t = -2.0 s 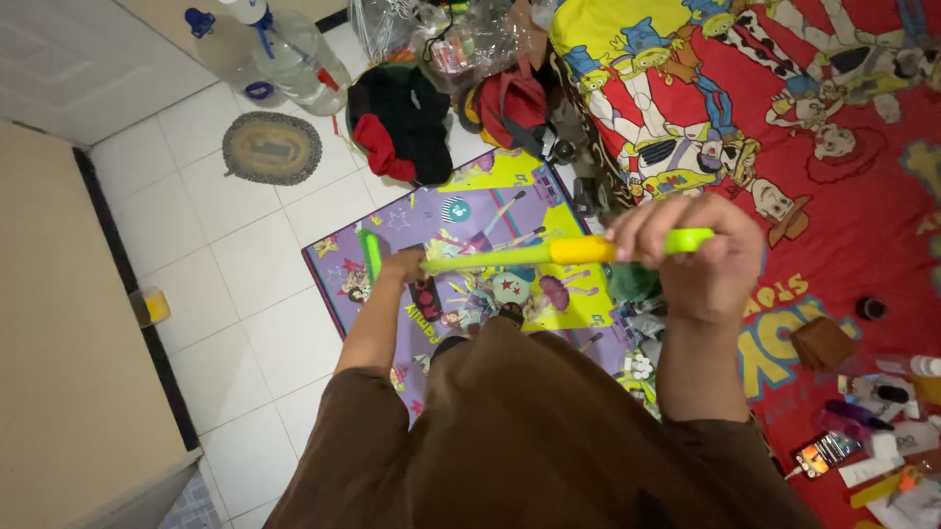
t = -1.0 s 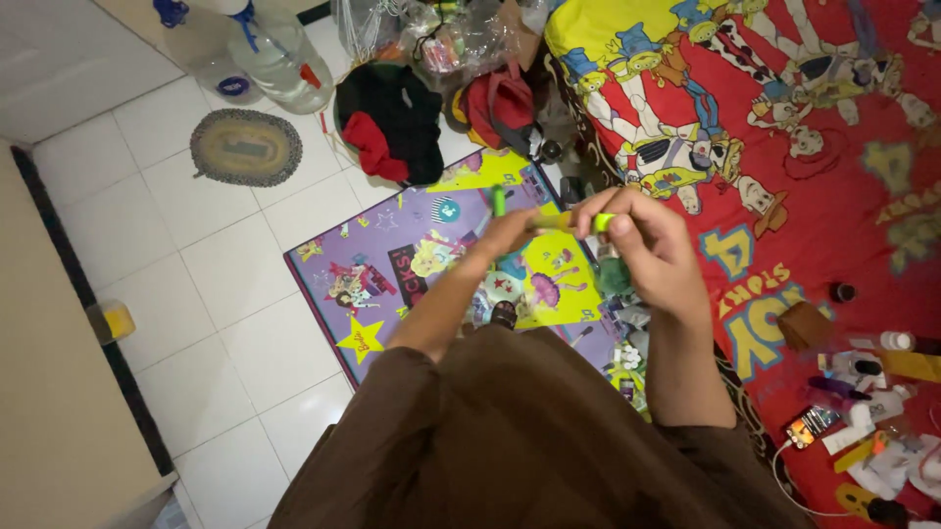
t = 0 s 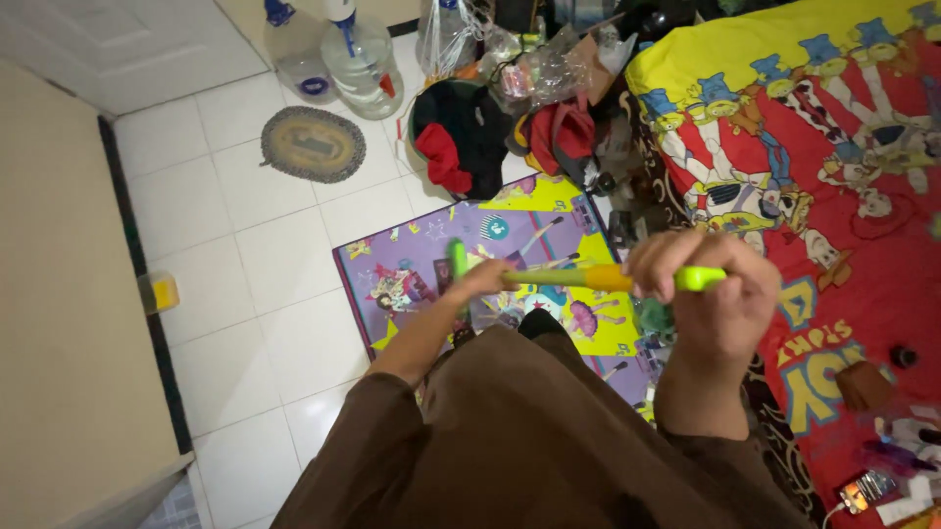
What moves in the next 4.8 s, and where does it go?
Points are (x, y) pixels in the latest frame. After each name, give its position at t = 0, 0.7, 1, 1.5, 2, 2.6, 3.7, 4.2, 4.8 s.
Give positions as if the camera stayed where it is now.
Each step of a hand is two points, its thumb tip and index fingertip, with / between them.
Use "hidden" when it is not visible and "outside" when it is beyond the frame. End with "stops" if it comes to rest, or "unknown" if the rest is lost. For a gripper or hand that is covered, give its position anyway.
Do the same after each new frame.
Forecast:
green and yellow broom: (520, 276) (634, 189) (568, 196) (556, 206) (539, 231) (373, 234) (304, 174) (329, 146) (277, 126)
left hand: (519, 289)/(514, 278) (613, 225)/(608, 215) (538, 233)/(532, 227) (526, 247)/(516, 241) (535, 268)/(531, 258) (390, 242)/(389, 231) (332, 203)/(329, 193) (366, 202)/(362, 193) (309, 166)/(306, 153)
right hand: (736, 286)/(691, 295) (818, 146)/(787, 174) (757, 122)/(733, 147) (905, 51)/(836, 85) (666, 165)/(640, 170) (431, 260)/(419, 257) (351, 158)/(313, 152) (356, 14)/(325, 45) (322, 87)/(283, 92)

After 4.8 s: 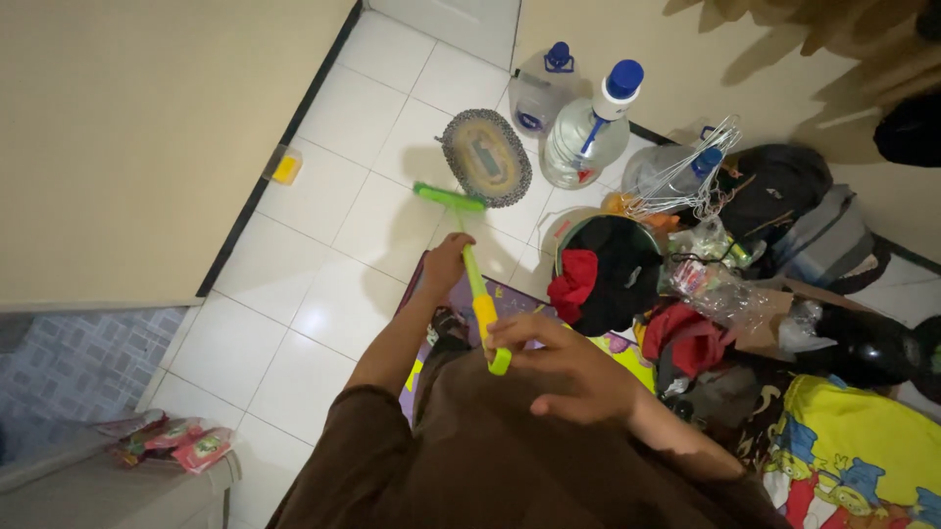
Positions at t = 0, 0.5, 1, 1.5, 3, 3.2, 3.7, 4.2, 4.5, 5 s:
green and yellow broom: (470, 262) (423, 285) (400, 259) (395, 236) (466, 185) (473, 167) (465, 81) (404, 156) (385, 130) (347, 82)
left hand: (466, 251)/(473, 241) (436, 292)/(439, 279) (422, 266)/(427, 252) (421, 243)/(425, 232) (463, 218)/(469, 213) (469, 200)/(474, 197) (467, 121)/(469, 115) (426, 209)/(425, 199) (410, 169)/(416, 164) (387, 131)/(390, 124)
right hand: (533, 414)/(499, 367) (495, 418)/(435, 363) (400, 368)/(375, 307) (424, 394)/(392, 341) (554, 166)/(494, 161) (560, 142)/(506, 145) (568, 126)/(506, 102) (448, 104)/(400, 87) (394, 100)/(361, 86) (350, 92)/(289, 56)

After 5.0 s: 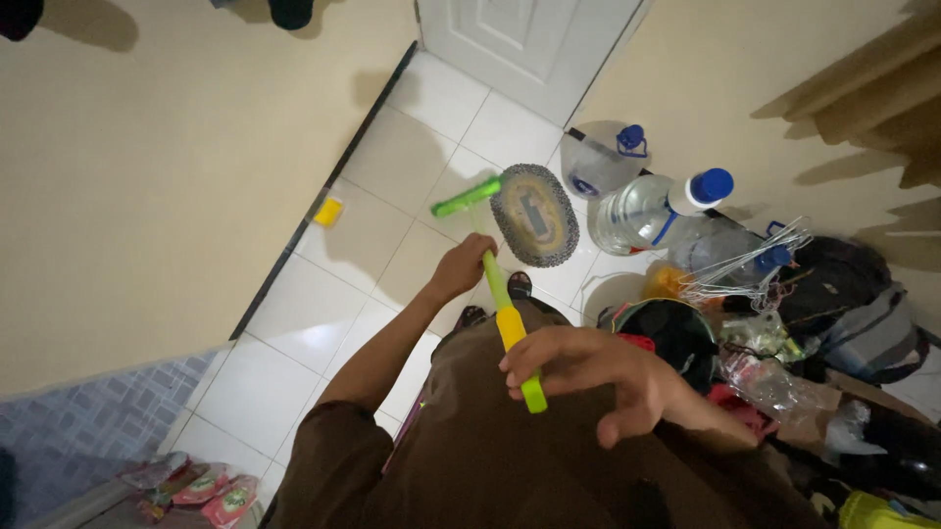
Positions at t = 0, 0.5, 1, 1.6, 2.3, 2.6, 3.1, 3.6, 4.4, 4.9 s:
green and yellow broom: (491, 264) (467, 250) (503, 140) (498, 59) outside outside (487, 5) outside (510, 50) outside
left hand: (486, 258)/(491, 252) (461, 255)/(466, 252) (490, 174)/(495, 171) (491, 109)/(500, 107) (486, 72)/(493, 78) (493, 66)/(500, 69) (490, 75)/(499, 79) (470, 52)/(475, 58) (510, 110)/(525, 107) (450, 40)/(452, 52)
right hand: (611, 442)/(544, 393) (552, 331)/(501, 309) (594, 160)/(548, 148) (559, 20)/(525, 40) outside outside outside outside (496, 24)/(493, 44) outside

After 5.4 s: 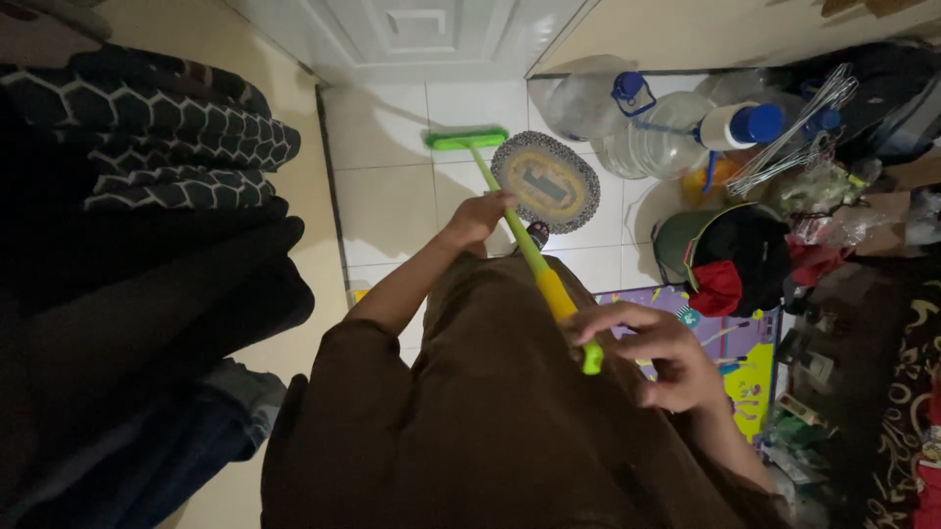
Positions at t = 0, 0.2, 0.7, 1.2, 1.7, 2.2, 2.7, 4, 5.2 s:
green and yellow broom: (513, 219) (493, 204) (446, 219) (449, 223) (471, 170) (454, 145) (481, 143) (455, 142) (535, 161)
left hand: (504, 201)/(512, 196) (489, 186)/(495, 185) (434, 207)/(438, 199) (445, 217)/(441, 207) (464, 169)/(461, 160) (444, 145)/(444, 139) (481, 153)/(481, 141) (454, 153)/(454, 143) (539, 169)/(543, 158)
right hand: (645, 402)/(605, 362) (614, 366)/(578, 339) (636, 368)/(604, 347) (584, 244)/(602, 251) (674, 197)/(666, 203) (614, 149)/(610, 154) (653, 170)/(642, 166) (630, 124)/(628, 137) (759, 194)/(745, 202)

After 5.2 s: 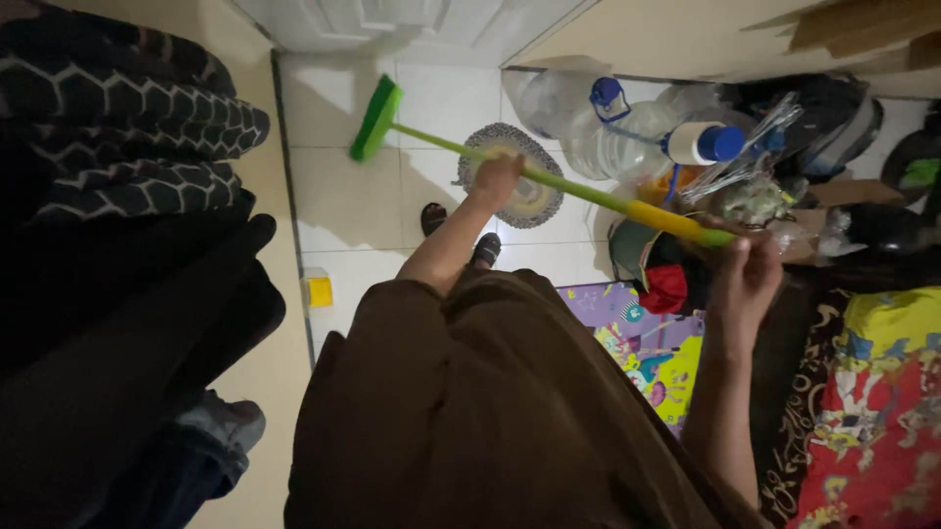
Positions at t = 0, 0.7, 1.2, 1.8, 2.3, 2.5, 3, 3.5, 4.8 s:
green and yellow broom: (518, 168) (528, 198) (494, 186) (496, 165) (498, 150) (478, 160) (509, 156) (497, 161) (691, 167)
white panelled door: (397, 26) (397, 26) (397, 26) (397, 26) (397, 26) (397, 26) (397, 26) (397, 26) outside
left hand: (514, 170)/(518, 159) (520, 198)/(524, 191) (482, 195)/(489, 176) (494, 173)/(500, 157) (501, 163)/(511, 148) (473, 175)/(483, 156) (523, 168)/(525, 157) (492, 172)/(499, 155) outside
right hand: (745, 235)/(728, 239) (764, 247)/(745, 251) (750, 243)/(726, 237) (745, 227)/(734, 223) (720, 227)/(706, 218) (712, 204)/(701, 203) (730, 246)/(715, 241) (711, 215)/(702, 213) (821, 140)/(818, 155)

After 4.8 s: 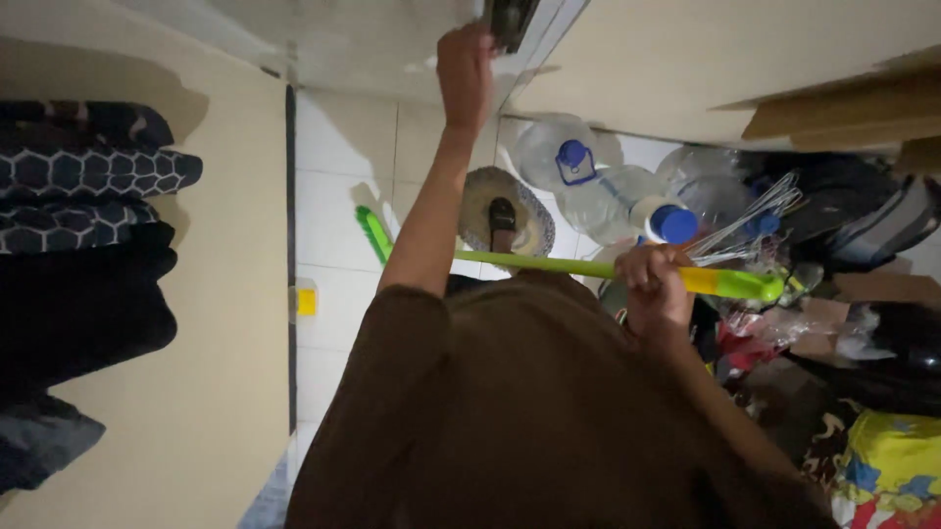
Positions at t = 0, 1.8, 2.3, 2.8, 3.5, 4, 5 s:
green and yellow broom: (529, 263) hidden (382, 72) (287, 34) (251, 164) (407, 111) (401, 153)
white panelled door: (375, 44) (147, 371) (113, 377) (106, 374) (92, 353) stops
left hand: (493, 41)/(488, 40) (226, 443)/(222, 421) (219, 428)/(213, 409) (246, 409)/(241, 393) (445, 170)/(405, 131) (445, 115)/(448, 106) (444, 145)/(442, 141)

